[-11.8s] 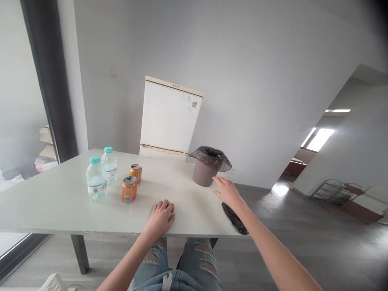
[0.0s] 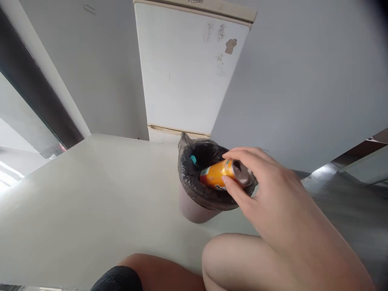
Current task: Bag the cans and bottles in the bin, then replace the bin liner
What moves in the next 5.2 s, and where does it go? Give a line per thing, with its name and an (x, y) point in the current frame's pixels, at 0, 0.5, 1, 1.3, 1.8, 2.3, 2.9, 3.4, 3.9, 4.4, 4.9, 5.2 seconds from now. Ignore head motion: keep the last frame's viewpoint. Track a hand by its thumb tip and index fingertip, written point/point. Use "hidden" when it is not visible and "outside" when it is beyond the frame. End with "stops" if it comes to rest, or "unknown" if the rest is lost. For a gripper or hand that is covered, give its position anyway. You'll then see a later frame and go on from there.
translucent black bin liner: (203, 166) (211, 171) (220, 170) (221, 169) (222, 168) (221, 159) (215, 167) (217, 167) (221, 175) (224, 178) stops
orange soda can: (223, 175) (224, 186) (224, 186) (224, 186) (224, 186) (224, 186) (224, 186) (224, 186) (224, 186) hidden hidden hidden
right hand: (231, 174)/(223, 158) (259, 172)/(254, 161) (276, 155)/(272, 166) (289, 134)/(277, 152) (307, 121)/(288, 133) (318, 121)/(297, 109) (270, 151)/(274, 173) (247, 126)/(240, 140) (252, 121)/(245, 131) (243, 138)/(240, 141) (225, 144)/(226, 149) (221, 152)/(229, 164)

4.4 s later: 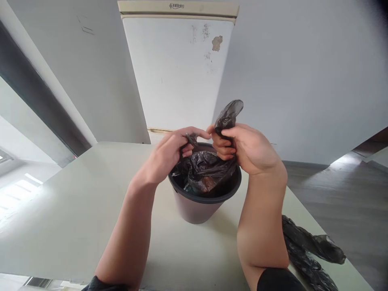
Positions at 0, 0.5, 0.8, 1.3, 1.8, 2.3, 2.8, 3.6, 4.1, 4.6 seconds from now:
left hand: (192, 137)/(209, 139) (214, 144)/(211, 145) (214, 141)/(211, 143) (203, 142)/(203, 148) (213, 148)/(209, 151) (190, 126)/(188, 125) (215, 143)/(208, 148) (197, 147)/(197, 162) (207, 140)/(192, 159) (210, 138)/(200, 159)
right hand: (218, 132)/(218, 135) (204, 139)/(206, 144) (199, 147)/(207, 158) (199, 153)/(200, 137) (220, 122)/(224, 132) (211, 129)/(215, 129) (205, 141)/(203, 141) (205, 151)/(206, 147) (199, 161)/(199, 160) (200, 149)/(203, 159)

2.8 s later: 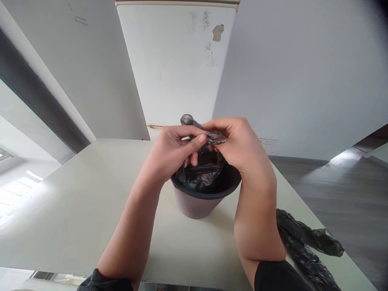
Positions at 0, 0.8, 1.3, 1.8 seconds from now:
left hand: (215, 137)/(207, 142) (196, 142)/(195, 158) (207, 135)/(191, 154) (210, 131)/(199, 154)
right hand: (204, 135)/(202, 135) (204, 146)/(205, 141) (198, 156)/(198, 155) (199, 144)/(202, 155)

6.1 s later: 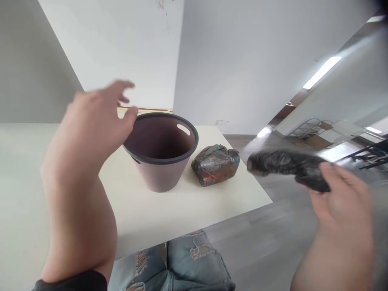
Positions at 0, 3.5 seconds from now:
spare black bin liner: (291, 167) (152, 101)
left hand: (135, 112)/(132, 93) (84, 44)/(102, 77)
right hand: (316, 164)/(316, 165) (208, 79)/(220, 51)

